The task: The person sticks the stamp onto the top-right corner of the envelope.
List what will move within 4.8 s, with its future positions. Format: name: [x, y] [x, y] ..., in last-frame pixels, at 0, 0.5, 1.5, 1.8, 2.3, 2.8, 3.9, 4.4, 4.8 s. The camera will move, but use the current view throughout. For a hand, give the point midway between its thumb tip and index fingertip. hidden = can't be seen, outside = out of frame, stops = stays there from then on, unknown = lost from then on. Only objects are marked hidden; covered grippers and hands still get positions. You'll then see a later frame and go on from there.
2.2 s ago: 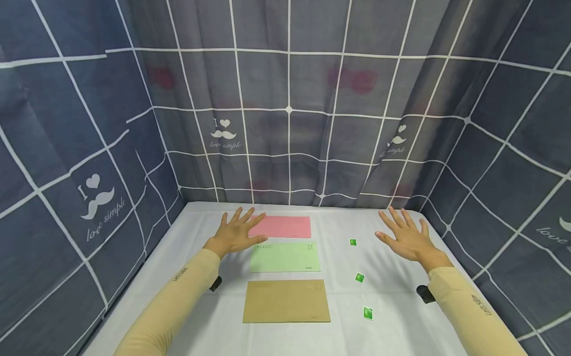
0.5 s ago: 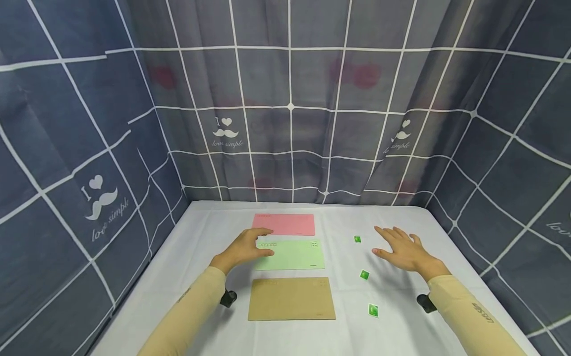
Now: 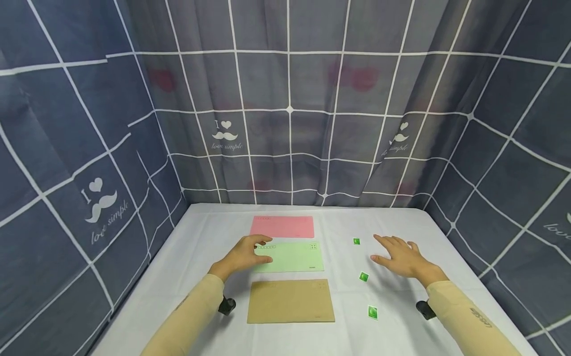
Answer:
left hand: [270, 253] [273, 256] [273, 261] [273, 261] [274, 265] [273, 266] [275, 269] [275, 273] [274, 276]
right hand: [372, 249] [374, 255] [374, 258] [373, 259] [373, 261] [375, 265] [371, 272] [369, 275] [370, 278]

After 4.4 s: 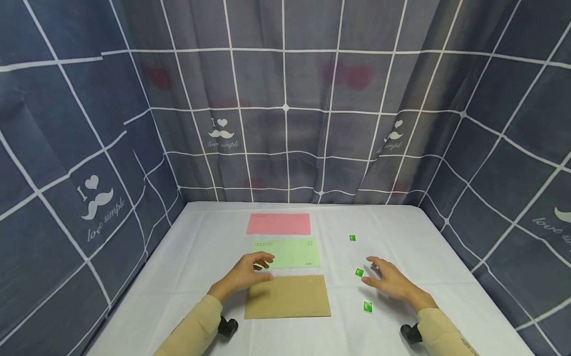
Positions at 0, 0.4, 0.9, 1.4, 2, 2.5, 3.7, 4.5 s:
left hand: [271, 270] [270, 273] [269, 275] [269, 276] [269, 278] [269, 281] [269, 284] [268, 287]
right hand: [364, 271] [365, 274] [366, 277] [366, 282] [366, 284] [366, 289] [368, 299] [368, 303]

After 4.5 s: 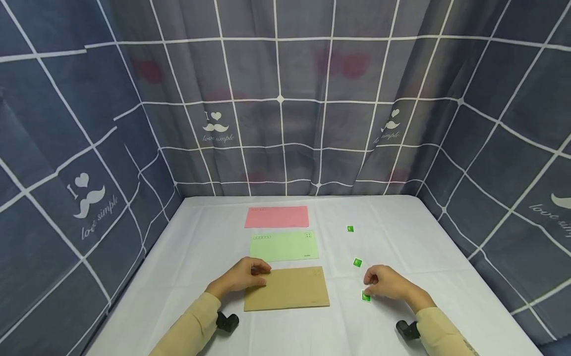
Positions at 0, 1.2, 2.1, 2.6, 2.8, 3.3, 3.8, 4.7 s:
green postage stamp: [366, 296] [366, 295] [366, 295] [364, 291] [362, 289] [358, 287] [351, 279] [346, 275]
right hand: [366, 294] [367, 297] [366, 296] [365, 292] [362, 290] [358, 285] [352, 278] [346, 275]

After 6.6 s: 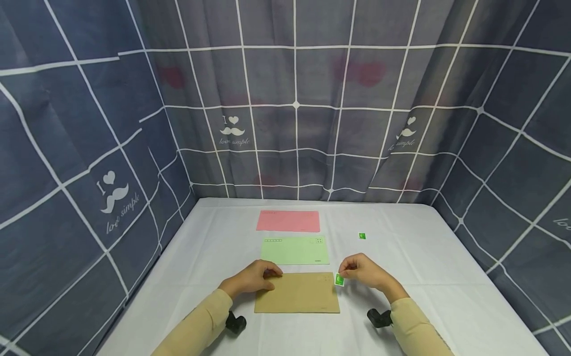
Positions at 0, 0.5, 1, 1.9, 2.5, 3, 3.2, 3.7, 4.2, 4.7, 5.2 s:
green postage stamp: [339, 280] [335, 279] [331, 279] [327, 278] [324, 278] [321, 278] stops
right hand: [340, 279] [337, 279] [332, 279] [327, 277] [325, 276] [322, 276] stops

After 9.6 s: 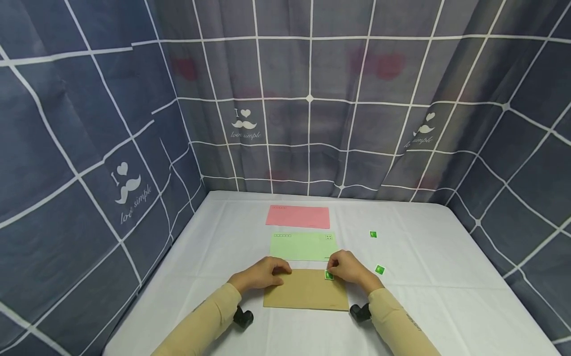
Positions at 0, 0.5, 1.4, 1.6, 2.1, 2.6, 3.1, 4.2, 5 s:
right hand: [328, 274] [328, 272] [334, 270] [335, 272] [332, 277] [329, 284] [327, 290] [327, 291] unknown

